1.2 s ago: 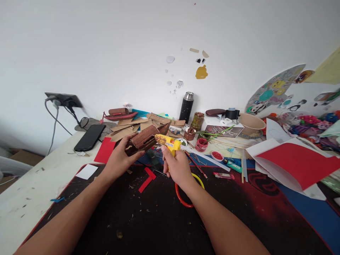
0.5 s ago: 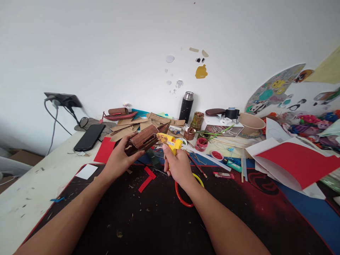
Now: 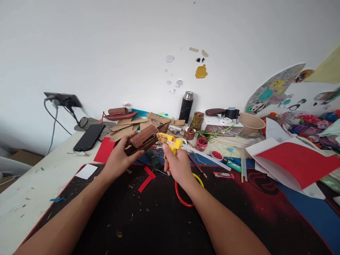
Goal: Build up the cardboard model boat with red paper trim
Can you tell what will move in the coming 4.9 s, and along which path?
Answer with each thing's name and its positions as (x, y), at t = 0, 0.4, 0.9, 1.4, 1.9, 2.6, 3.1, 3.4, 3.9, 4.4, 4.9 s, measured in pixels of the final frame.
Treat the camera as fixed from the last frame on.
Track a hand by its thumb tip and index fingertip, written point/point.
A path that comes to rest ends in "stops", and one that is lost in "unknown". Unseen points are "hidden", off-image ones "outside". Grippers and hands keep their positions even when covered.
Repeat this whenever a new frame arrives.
brown cardboard model boat: (146, 137) (145, 138) (146, 137) (146, 137) (146, 137) (146, 136) (145, 137) (141, 135) (116, 120) (123, 123) (128, 125)
yellow hot glue gun: (171, 142) (169, 143) (167, 145) (165, 147) (163, 148) (162, 148) (163, 148) (165, 147) (130, 185) (125, 196) (134, 197)
left hand: (145, 150)/(138, 134) (145, 150)/(138, 134) (145, 150)/(138, 134) (145, 150)/(138, 135) (145, 150)/(138, 134) (144, 150)/(137, 133) (144, 149)/(137, 135) (140, 146)/(132, 131) (120, 132)/(106, 121) (126, 136)/(113, 123) (129, 138)/(119, 125)
right hand: (161, 143)/(165, 161) (159, 144)/(164, 163) (156, 146)/(162, 165) (155, 148)/(161, 167) (153, 150)/(160, 170) (151, 150)/(159, 170) (152, 150)/(158, 168) (154, 148)/(158, 166) (129, 194)/(137, 181) (138, 182)/(139, 179) (158, 168)/(158, 174)

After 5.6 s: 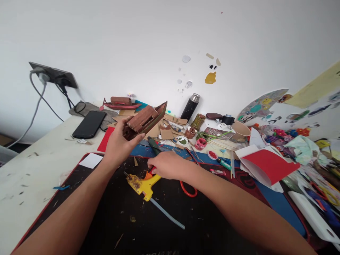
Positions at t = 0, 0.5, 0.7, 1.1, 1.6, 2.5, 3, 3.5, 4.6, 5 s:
brown cardboard model boat: (144, 120) (146, 123) (147, 124) (148, 127) (146, 127) (148, 127) (150, 129) stops
red paper strip: (150, 170) (153, 174) (154, 167) (152, 169) (151, 159) (159, 127) (161, 127) stops
left hand: (145, 134)/(135, 118) (146, 135)/(135, 119) (147, 135)/(137, 121) (148, 138)/(139, 122) (147, 137)/(136, 122) (149, 141)/(137, 127) (150, 143)/(140, 129) stops
right hand: (153, 171)/(152, 170) (158, 169)/(157, 171) (159, 166)/(158, 167) (156, 167)/(156, 167) (153, 163)/(155, 166) (156, 128)/(158, 139) (158, 129)/(159, 139) stops

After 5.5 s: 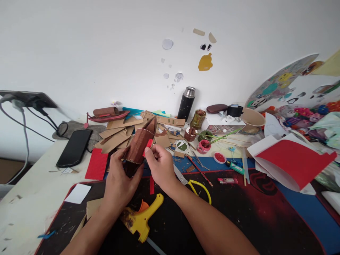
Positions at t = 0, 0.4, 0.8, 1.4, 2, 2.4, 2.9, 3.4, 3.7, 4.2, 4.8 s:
brown cardboard model boat: (140, 146) (139, 146) (136, 145) (139, 148) (139, 152) (139, 152) stops
red paper strip: (148, 147) (148, 147) (139, 143) (138, 145) (140, 149) (143, 152) stops
left hand: (139, 163)/(128, 147) (140, 164)/(128, 147) (137, 158)/(126, 143) (130, 162)/(127, 144) (131, 165)/(126, 145) (133, 168)/(127, 147) stops
right hand: (145, 148)/(150, 160) (145, 147)/(150, 160) (158, 141)/(158, 156) (168, 134)/(167, 140) (157, 145)/(155, 143) (153, 149)/(149, 145) (153, 149)/(147, 148) (152, 150)/(146, 149) stops

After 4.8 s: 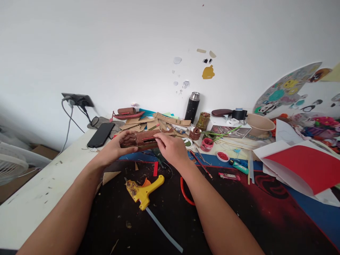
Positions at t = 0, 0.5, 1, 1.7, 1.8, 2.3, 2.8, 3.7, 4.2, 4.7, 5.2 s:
right hand: (157, 139)/(152, 136) (158, 138)/(155, 137) (159, 138)/(155, 137) (158, 138)/(154, 135) (158, 138)/(154, 136) (157, 138)/(155, 137) (158, 138)/(156, 137) (148, 146)/(146, 142) (149, 145)/(147, 143) (160, 134)/(157, 134) (157, 132)/(160, 142)

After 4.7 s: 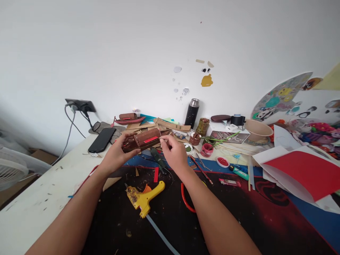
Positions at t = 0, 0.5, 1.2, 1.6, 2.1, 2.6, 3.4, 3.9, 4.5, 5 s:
right hand: (161, 139)/(158, 140) (158, 138)/(160, 147) (155, 138)/(160, 152) (154, 139)/(160, 152) (155, 138)/(159, 151) (156, 137)/(160, 151) (156, 138)/(162, 151) (156, 137)/(162, 151) (156, 137)/(163, 151) (159, 135)/(164, 149)

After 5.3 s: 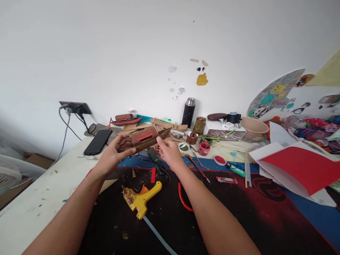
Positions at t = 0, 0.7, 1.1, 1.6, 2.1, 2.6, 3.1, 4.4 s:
right hand: (155, 135)/(160, 149) (159, 133)/(158, 138) (157, 137)/(155, 137) (157, 138)/(155, 139) (156, 139)/(155, 139) (156, 138)/(156, 140) (156, 139)/(156, 140) (160, 134)/(159, 138)

